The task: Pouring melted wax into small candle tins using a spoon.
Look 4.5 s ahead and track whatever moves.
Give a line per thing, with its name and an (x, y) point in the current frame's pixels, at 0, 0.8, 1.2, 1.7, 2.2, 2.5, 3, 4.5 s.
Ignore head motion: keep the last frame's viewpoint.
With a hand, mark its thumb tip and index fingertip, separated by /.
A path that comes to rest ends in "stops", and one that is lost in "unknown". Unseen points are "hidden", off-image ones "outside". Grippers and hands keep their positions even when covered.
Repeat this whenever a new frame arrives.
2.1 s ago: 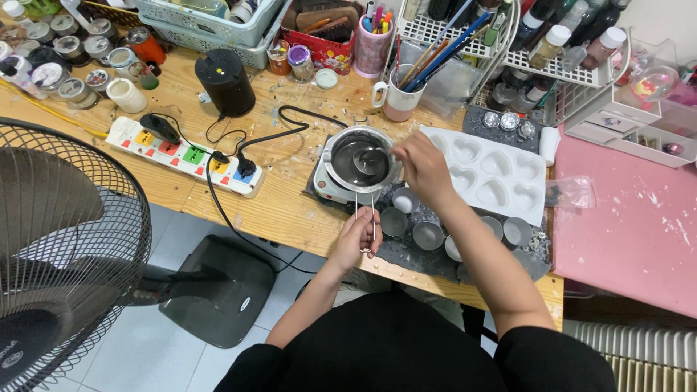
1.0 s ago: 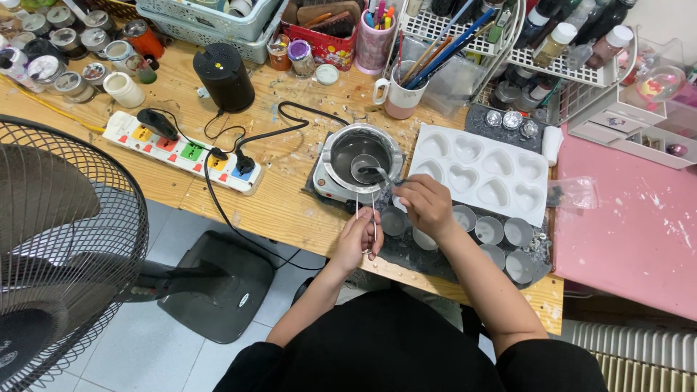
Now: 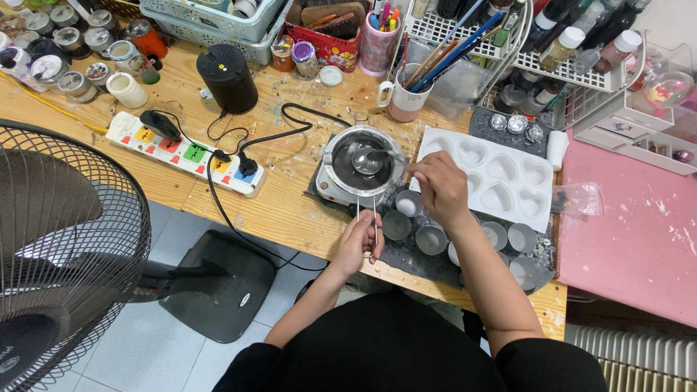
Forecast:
metal spoon: (396, 159) (388, 163) (380, 164) (376, 157) (390, 183) (389, 186) (392, 185) (394, 161)
small round candle tin: (367, 161) (369, 166) (369, 170) (369, 169) (371, 176) (370, 176) (362, 176) (346, 168)
right hand: (412, 168)/(410, 167) (399, 170)/(399, 169) (386, 169)/(389, 169) (383, 149)/(386, 151) (407, 202)/(405, 198) (405, 208)/(403, 202) (414, 209)/(412, 203) (416, 153)/(406, 158)

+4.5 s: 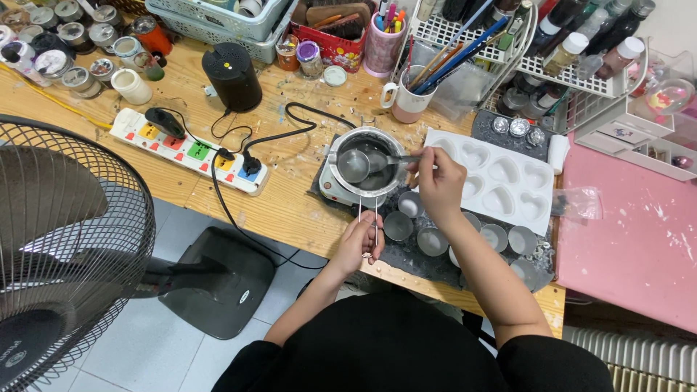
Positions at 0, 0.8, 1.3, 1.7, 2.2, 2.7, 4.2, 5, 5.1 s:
metal spoon: (401, 160) (387, 189) stops
right hand: (423, 152)/(412, 157) (401, 204)/(399, 199) (399, 208)/(397, 202) (399, 210)/(397, 203) (398, 211)/(396, 204) (399, 209)/(396, 202) (408, 193)/(404, 193) (405, 198)/(402, 196) (405, 198)/(401, 196)

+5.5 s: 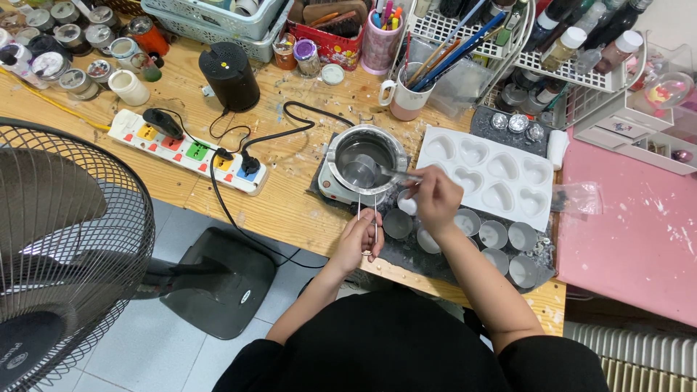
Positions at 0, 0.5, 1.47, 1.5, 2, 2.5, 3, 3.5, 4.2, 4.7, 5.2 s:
metal spoon: (401, 175) (413, 164) (473, 207) (473, 208) (478, 219) (480, 221) (487, 224) (500, 228) (500, 228) (500, 226) (475, 183)
small round candle tin: (363, 169) (380, 164) (441, 208) (441, 209) (448, 208) stops
small round candle tin: (397, 224) (397, 224) (397, 224) (397, 224) (397, 224) (397, 224) (397, 224) (397, 224) (416, 202) (378, 159) (376, 161)
left hand: (367, 212)/(378, 224) (368, 211)/(379, 224) (366, 211)/(378, 221) (365, 211)/(377, 221) (367, 212)/(379, 221) (356, 208)/(372, 215) (344, 207)/(359, 209) (409, 268)/(412, 256) (415, 221)/(409, 214) (371, 161)/(367, 158) (339, 199)/(330, 205)
right hand: (423, 174)/(411, 176) (445, 154)/(424, 160) (498, 201)/(488, 204) (498, 201)/(489, 204) (514, 221)/(499, 221) (526, 227)/(507, 226) (534, 230)/(514, 229) (549, 237)/(529, 233) (552, 237)/(531, 233) (551, 234)/(530, 231) (528, 191)/(508, 187)

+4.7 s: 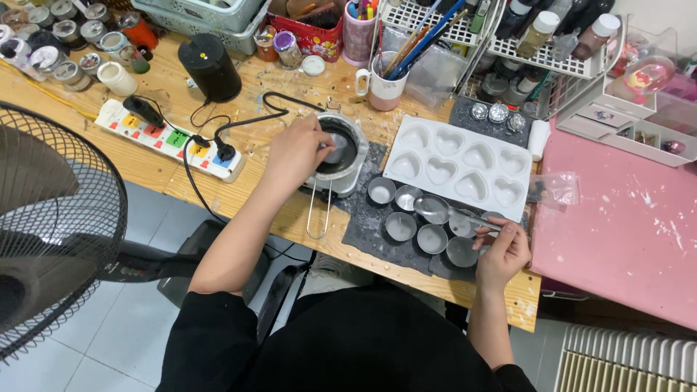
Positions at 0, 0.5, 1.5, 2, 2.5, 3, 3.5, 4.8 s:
metal spoon: (464, 217) (429, 170) (336, 156) (334, 155) (344, 150) (339, 162) (337, 160) (338, 145)
small round candle tin: (337, 147) (333, 149) (322, 158) (324, 151) (331, 161) (325, 165) (318, 162) (327, 146)
steel melting pot with wire handle: (335, 147) (335, 147) (322, 149) stops
left hand: (330, 149)/(326, 147) (295, 185)/(289, 192) (330, 208)/(339, 221) stops
right hand: (511, 224)/(494, 222) (477, 178)/(461, 175) (343, 164)/(342, 157) (340, 165)/(340, 157) (352, 153)/(350, 150) (351, 160)/(348, 159) (349, 160)/(347, 158) (349, 158)/(348, 152)

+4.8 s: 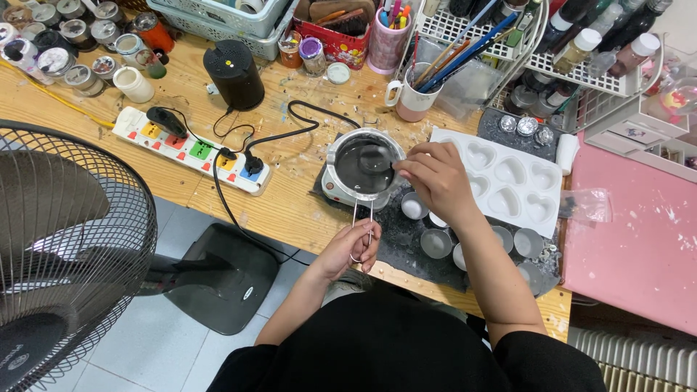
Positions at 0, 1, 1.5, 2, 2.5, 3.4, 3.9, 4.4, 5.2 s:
metal spoon: (389, 159) (392, 162) (395, 168) (391, 166) (391, 168) (388, 169) (388, 177) (376, 171) (390, 170)
small round candle tin: (372, 159) (378, 163) (380, 169) (373, 162) (373, 171) (370, 174) (369, 177) (359, 163) (374, 177)

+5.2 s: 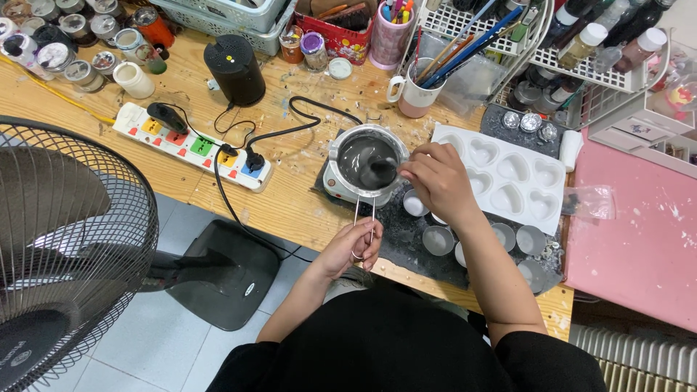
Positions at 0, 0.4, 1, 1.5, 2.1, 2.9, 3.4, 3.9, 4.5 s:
metal spoon: (392, 168) (395, 169) (394, 176) (379, 169) (387, 174) (381, 168) (376, 162) (365, 152) (393, 170)
small round candle tin: (376, 174) (373, 169) (374, 176) (371, 172) (367, 167) (369, 157) (366, 157) (362, 158) (362, 170)
right hand: (400, 175)/(402, 170) (405, 175)/(404, 173) (402, 181)/(401, 176) (390, 177)/(390, 170) (399, 181)/(399, 177) (388, 167)/(390, 164) (380, 159)/(384, 158) (368, 151)/(376, 150) (409, 181)/(408, 179)

